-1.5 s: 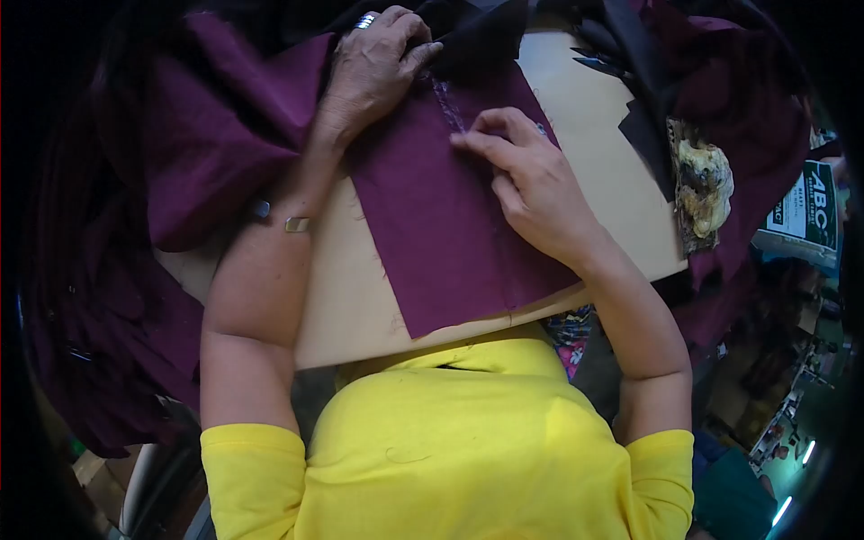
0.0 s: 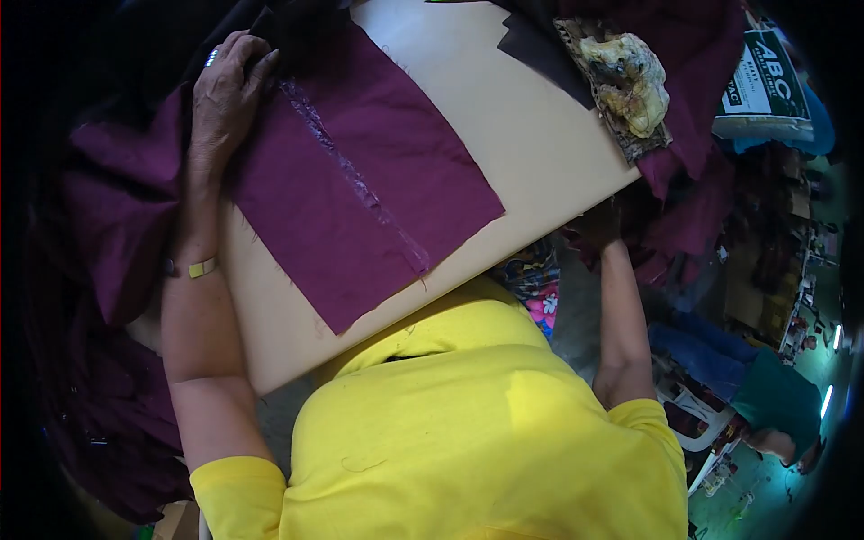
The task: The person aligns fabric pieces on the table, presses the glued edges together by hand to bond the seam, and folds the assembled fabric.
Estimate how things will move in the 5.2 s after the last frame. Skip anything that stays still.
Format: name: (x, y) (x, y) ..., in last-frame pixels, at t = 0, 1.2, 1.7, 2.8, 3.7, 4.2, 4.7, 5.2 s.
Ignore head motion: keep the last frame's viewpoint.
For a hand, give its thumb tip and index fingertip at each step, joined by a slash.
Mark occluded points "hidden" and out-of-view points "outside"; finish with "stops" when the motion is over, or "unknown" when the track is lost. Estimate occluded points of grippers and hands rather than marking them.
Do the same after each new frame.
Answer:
maroon fabric piece with glued seam: (358, 182) (366, 159) (318, 170) (321, 173) (327, 177) (322, 176) (329, 177) (331, 176)
dark gray fabric piece: (297, 30) (148, 35) (152, 23) (156, 19) (153, 22) (169, 23) (185, 31) (205, 14)
right hand: (564, 224)/(578, 180) (669, 226)/(671, 208) (333, 121)/(274, 61) (334, 118)/(293, 105) (346, 106)/(303, 102) (369, 174)/(323, 187) (400, 265)/(365, 256) (418, 288)/(381, 295)

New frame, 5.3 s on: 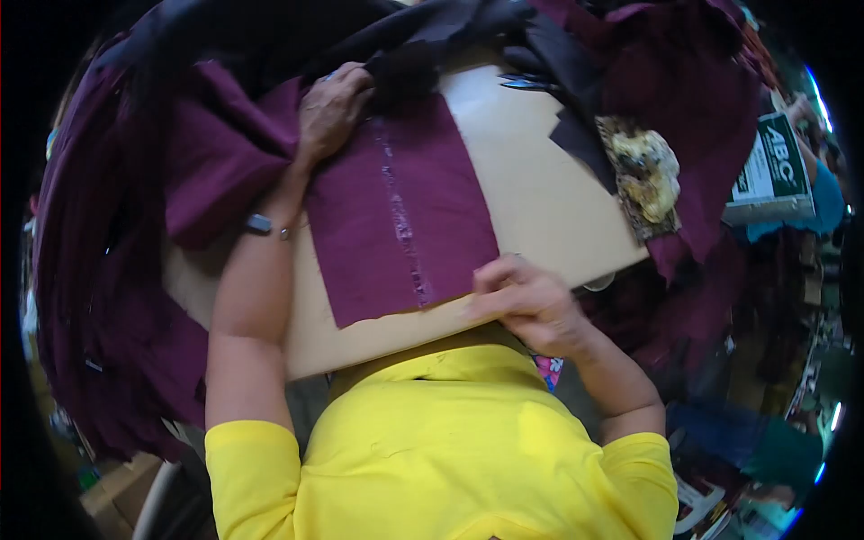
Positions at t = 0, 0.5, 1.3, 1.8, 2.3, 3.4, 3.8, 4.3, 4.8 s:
dark gray fabric piece: (324, 34) (320, 28) (285, 21) (282, 21) (273, 20) (283, 16) (265, 18) (292, 20) (293, 18)
left hand: (368, 91)/(367, 84) (369, 88)/(366, 83) (370, 95)/(367, 86) (370, 93)/(368, 86) (369, 90)/(364, 85) (366, 91)/(363, 85) (372, 88)/(364, 86) (365, 94)/(366, 83) (361, 110)/(357, 83)
right hand: (498, 314)/(471, 315) (581, 288)/(603, 261) (578, 308)/(596, 271) (671, 263)/(680, 247) (401, 130)/(369, 117) (392, 143)/(372, 139) (395, 148)/(366, 138) (394, 141)/(375, 138) (398, 139)/(375, 129)

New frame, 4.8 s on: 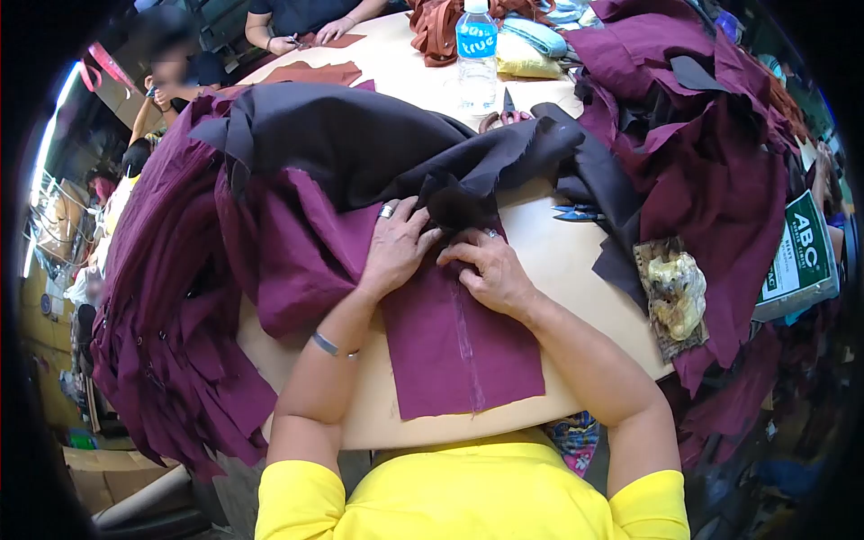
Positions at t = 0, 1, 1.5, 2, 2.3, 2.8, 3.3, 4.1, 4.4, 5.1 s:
dark gray fabric piece: (378, 138) (376, 140) (384, 146) (391, 154) (382, 157) (422, 189) (414, 185) (431, 199) (428, 191) (389, 164)
left hand: (435, 235)/(432, 209) (435, 243)/(435, 209) (432, 240)/(431, 209) (429, 242)/(420, 220) (422, 260)/(410, 235) (426, 258)/(410, 247) (429, 258)/(408, 252) (428, 257)/(411, 247) (426, 260)/(415, 248) (426, 245)/(421, 214)
right hand: (465, 268)/(446, 259) (465, 287)/(445, 282) (658, 379)/(665, 360) (613, 397)/(639, 365) (613, 395)/(638, 361) (683, 396)/(691, 380) (470, 291)/(446, 285) (497, 407)/(467, 407) (481, 291)/(456, 281) (498, 343)/(474, 336)

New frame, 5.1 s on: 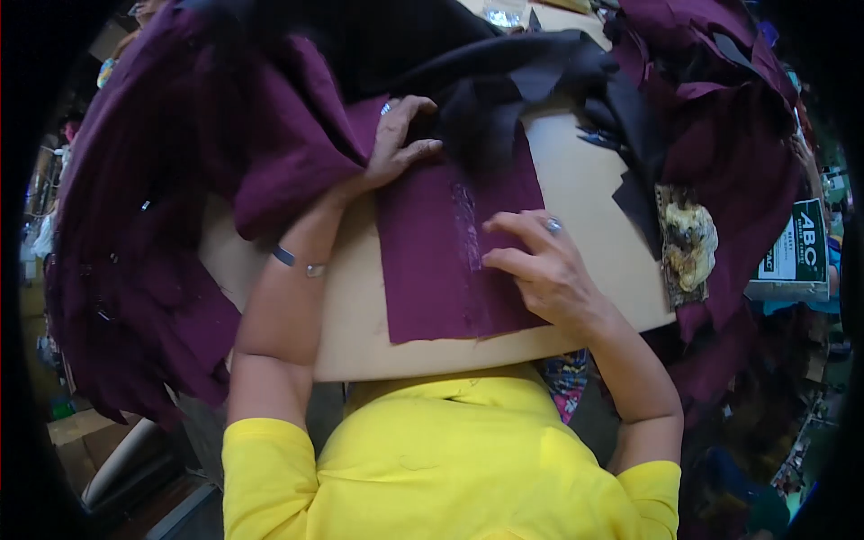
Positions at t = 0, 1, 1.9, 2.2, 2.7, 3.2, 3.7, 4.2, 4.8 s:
maroon fabric piece with glued seam: (456, 243) (379, 235) (344, 80) (422, 83) (433, 151) (513, 165) (502, 201) (483, 236) (482, 237)
dark gray fabric piece: (405, 47) (369, 31) (371, 234) (365, 265) (324, 281) (319, 257) (310, 266) (274, 239) (263, 206)
left hand: (435, 141)/(433, 106) (360, 109)/(340, 73) (228, 140)/(228, 141) (393, 102)/(388, 68) (430, 268)/(442, 259) (413, 241)/(427, 217) (396, 221)/(418, 200) (354, 264)/(363, 263) (444, 226)/(455, 172)
right hand: (517, 258)/(492, 246) (591, 237)/(601, 194) (627, 224)/(666, 187) (558, 234)/(579, 180) (503, 132)/(524, 70) (641, 168)/(675, 118) (593, 266)/(609, 211) (533, 170)/(509, 122) (533, 187)/(516, 123)

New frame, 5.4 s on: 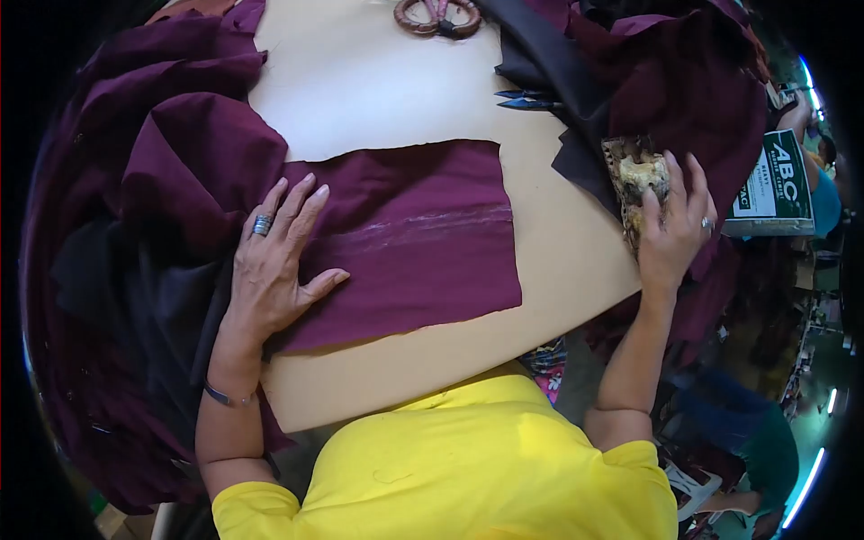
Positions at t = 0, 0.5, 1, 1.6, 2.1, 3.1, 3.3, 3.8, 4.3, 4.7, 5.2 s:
maroon fabric piece with glued seam: (398, 243) (405, 237) (405, 237) (417, 234) (401, 251) (422, 249) stops
left hand: (336, 269)/(321, 187) (337, 267)/(330, 195) (338, 268)/(329, 197) (381, 259)/(369, 188) (356, 283)/(358, 205) (446, 250)/(444, 227) (447, 251)/(446, 227) (445, 253)/(440, 230) (443, 250)/(431, 222) (446, 250)/(428, 225) (434, 246)/(424, 229)
right hand: (654, 191)/(666, 153) (654, 213)/(674, 208) (649, 231)/(678, 204) (644, 235)/(671, 238) (440, 174)/(415, 116) (512, 115)/(506, 81) (501, 134)/(510, 69) (465, 162)/(436, 122) (463, 160)/(437, 130) stops

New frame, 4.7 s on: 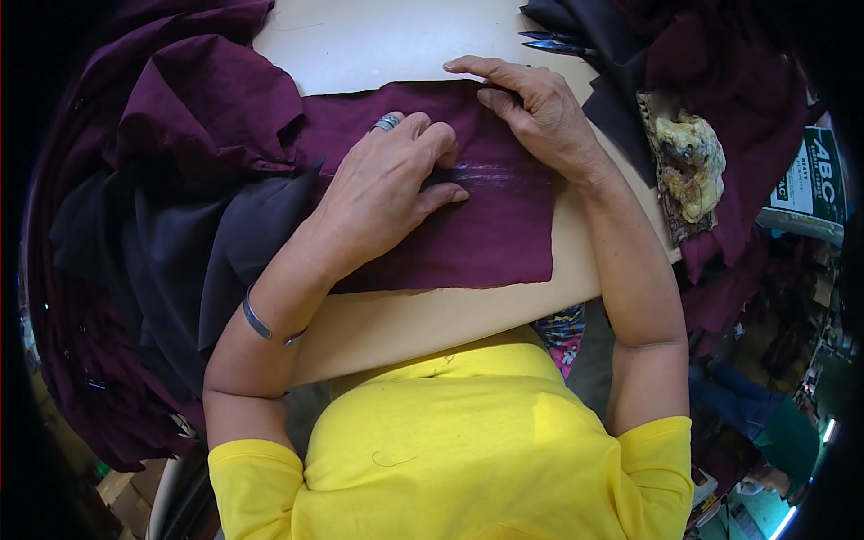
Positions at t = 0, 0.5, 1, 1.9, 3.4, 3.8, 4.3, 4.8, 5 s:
left hand: (456, 190)/(437, 161) (443, 185)/(432, 164) (439, 181)/(443, 169) (467, 184)/(494, 176) (461, 213)/(501, 181) (468, 215)/(518, 187) (487, 213)/(541, 189) (478, 215)/(518, 180) (474, 216)/(519, 184)

